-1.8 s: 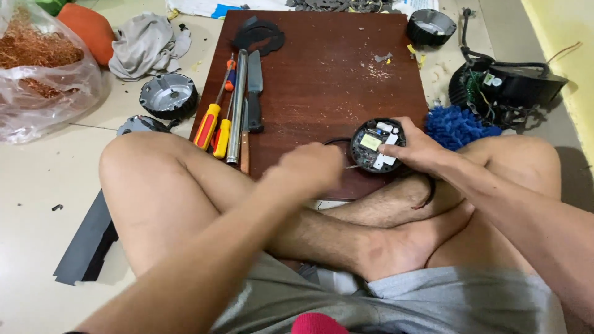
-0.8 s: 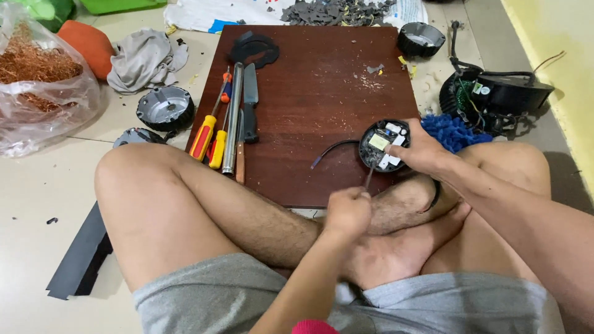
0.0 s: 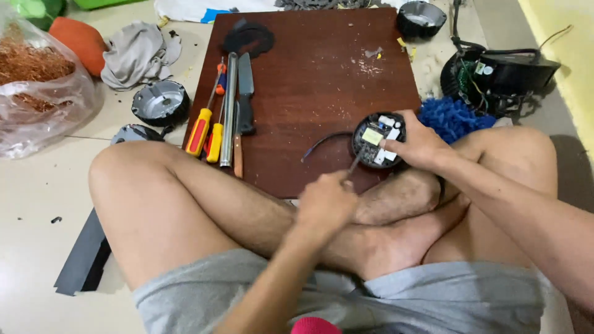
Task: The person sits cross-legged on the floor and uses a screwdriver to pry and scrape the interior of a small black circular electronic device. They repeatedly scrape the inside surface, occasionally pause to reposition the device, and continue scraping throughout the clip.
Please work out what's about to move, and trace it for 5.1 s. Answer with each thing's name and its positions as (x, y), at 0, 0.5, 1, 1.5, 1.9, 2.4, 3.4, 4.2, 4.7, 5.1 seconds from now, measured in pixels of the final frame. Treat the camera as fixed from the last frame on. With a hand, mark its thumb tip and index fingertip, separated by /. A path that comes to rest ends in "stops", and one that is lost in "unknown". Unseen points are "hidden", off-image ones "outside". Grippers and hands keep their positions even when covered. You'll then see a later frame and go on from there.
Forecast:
long flathead screwdriver with dark handle: (351, 171) (346, 168) hidden hidden hidden (357, 174) (356, 184) (369, 176) (377, 172) (359, 167)
left hand: (348, 187)/(349, 181) (333, 172)/(327, 170) (333, 170)/(331, 171) (343, 172)/(342, 174) (357, 175)/(358, 179) (354, 192)/(355, 187) (348, 201)/(348, 196) (356, 198)/(354, 197) (429, 208)/(386, 199) (350, 182)/(339, 180)
right hand: (380, 145)/(394, 121) (381, 150)/(387, 119) (380, 150)/(381, 117) (371, 152)/(372, 120) (367, 154)/(372, 123) (376, 145)/(387, 120) (377, 151)/(385, 123) (375, 149)/(382, 123) (385, 142)/(398, 118) (377, 142)/(390, 114)

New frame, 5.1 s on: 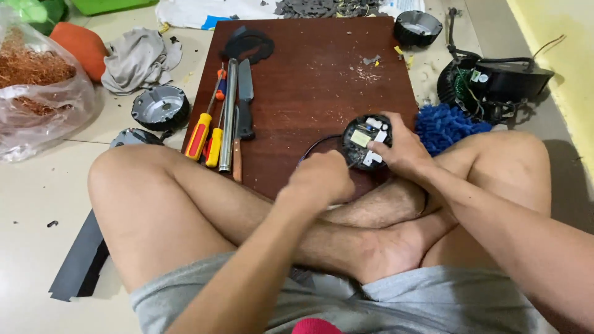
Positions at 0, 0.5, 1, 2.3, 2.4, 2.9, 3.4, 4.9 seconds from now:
small round black electronic device with cables: (368, 143) (365, 146) (369, 145) (380, 156) (377, 158) (381, 155) (388, 153) (376, 151)
long flathead screwdriver with dark handle: (351, 166) (347, 173) (358, 177) (353, 185) (352, 185) (364, 181) hidden (299, 149)
left hand: (341, 181)/(332, 179) (336, 192)/(335, 190) (355, 206)/(355, 204) (348, 206)/(353, 197) (348, 207)/(351, 189) (379, 199)/(379, 188) (384, 187)/(386, 180) (299, 163)/(296, 159)
right hand: (370, 141)/(383, 113) (365, 146)/(377, 120) (367, 145)/(377, 120) (356, 148)/(370, 134) (356, 146)/(370, 135) (365, 136)/(380, 125) (376, 131)/(394, 124) (377, 143)/(390, 126)

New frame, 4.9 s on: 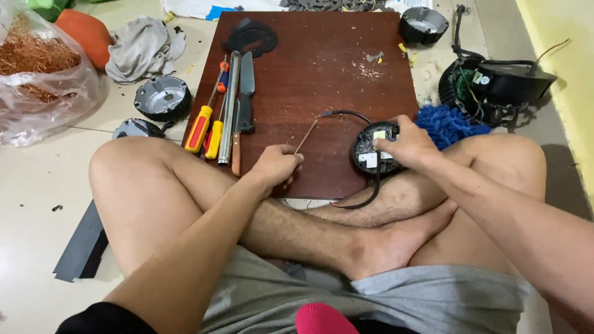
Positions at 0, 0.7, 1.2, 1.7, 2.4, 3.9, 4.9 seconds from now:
small round black electronic device with cables: (377, 149) (376, 136) (377, 131) stops
black casing with stickers and wires: (516, 83) (516, 83) (516, 83) (516, 83) (516, 83) (516, 83) (505, 70)
left hand: (299, 160)/(297, 155) (310, 166)/(306, 153) (311, 165)/(307, 154) (298, 163)/(300, 152) (305, 157)/(301, 152) (298, 152)/(303, 156) (299, 144)/(300, 156)
right hand: (378, 142)/(392, 125) (383, 136)/(404, 117) (344, 172)/(339, 163) outside (363, 154)/(351, 146) (471, 86)/(471, 86) (522, 72)/(513, 65)

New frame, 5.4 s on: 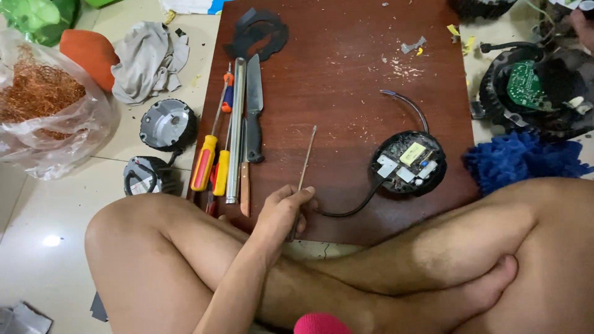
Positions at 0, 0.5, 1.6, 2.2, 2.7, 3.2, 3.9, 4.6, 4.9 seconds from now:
small round black electronic device with cables: (409, 163) (409, 163) (409, 163) (409, 163) (409, 163) (409, 163) (409, 163) (403, 170) (393, 186)
long flathead screwdriver with dark handle: (302, 179) (302, 181) (301, 187) (301, 187) (301, 188) (301, 186) (310, 197) (320, 208) (323, 241)
black casing with stickers and wires: (591, 19) outside stops
small pale square metal plate: hidden hidden (519, 73) (544, 73) (531, 85) stops
left hand: (311, 188)/(313, 202) (305, 195)/(310, 207) (305, 201)/(308, 213) (305, 200)/(309, 213) (303, 200)/(307, 213) (304, 199)/(310, 211) (304, 198)/(309, 210) (316, 229)/(321, 208) (310, 264)/(325, 237)

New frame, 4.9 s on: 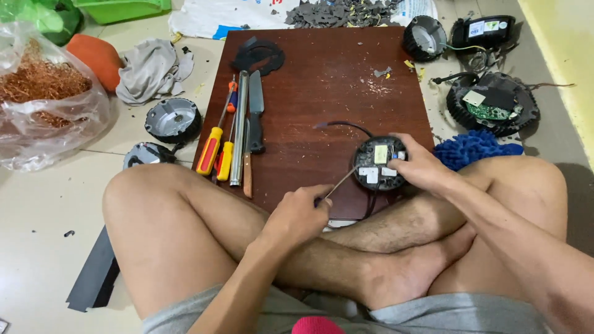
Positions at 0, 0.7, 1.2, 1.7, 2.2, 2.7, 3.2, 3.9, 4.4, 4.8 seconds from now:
small round black electronic device with cables: (381, 164) (368, 167) (367, 167) (361, 166) (366, 163) (371, 168) (369, 173) stops
long flathead screwdriver with dark handle: (333, 189) (338, 181) (345, 179) (339, 187) (341, 185) (334, 183) (325, 182) (330, 184) (343, 186) (347, 183)
left hand: (325, 203)/(333, 191) (329, 194)/(327, 197) (333, 199)/(333, 199) (343, 217)/(335, 194) (341, 213)/(337, 196) (333, 198)/(335, 198) (316, 189)/(320, 187) (324, 194)/(326, 186) (336, 195)/(339, 192) (336, 189)/(338, 198)
right hand: (382, 160)/(387, 135) (367, 148)/(371, 144) (370, 147)/(371, 144) (375, 143)/(382, 142) (373, 143)/(376, 141) (371, 147)/(372, 145) (365, 153)/(366, 151) (376, 149)/(377, 148) stops

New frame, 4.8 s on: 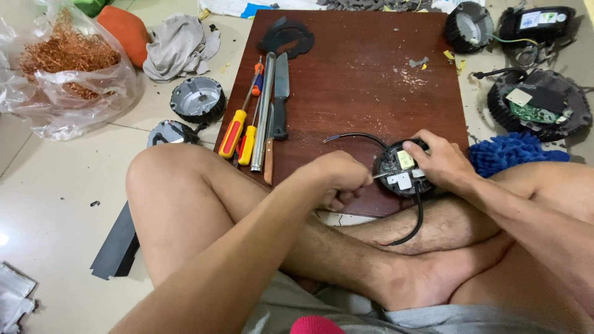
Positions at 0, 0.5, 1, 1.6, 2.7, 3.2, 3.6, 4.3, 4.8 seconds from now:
small round black electronic device with cables: (405, 169) (405, 168) (405, 168) (406, 170) (408, 177) (398, 166) (390, 166) (398, 168) (398, 169)
long flathead screwdriver with dark handle: (377, 177) (388, 192) (377, 181) (360, 182) (364, 173) (357, 170) (361, 174) (368, 181) hidden
left hand: (364, 183)/(364, 193) (393, 206)/(394, 201) (369, 195)/(372, 189) (349, 200)/(358, 188) (348, 188)/(351, 186) (341, 177)/(338, 180) (338, 188)/(332, 188) (361, 195)/(360, 200) (354, 190)/(348, 193)
right hand: (407, 146)/(407, 143) (411, 144)/(414, 142) (409, 144)/(412, 142) (407, 146)/(407, 145) (395, 154)/(395, 153) (394, 160)/(410, 143) (378, 163)/(382, 140) (383, 156)/(393, 144) (383, 157)/(391, 144)

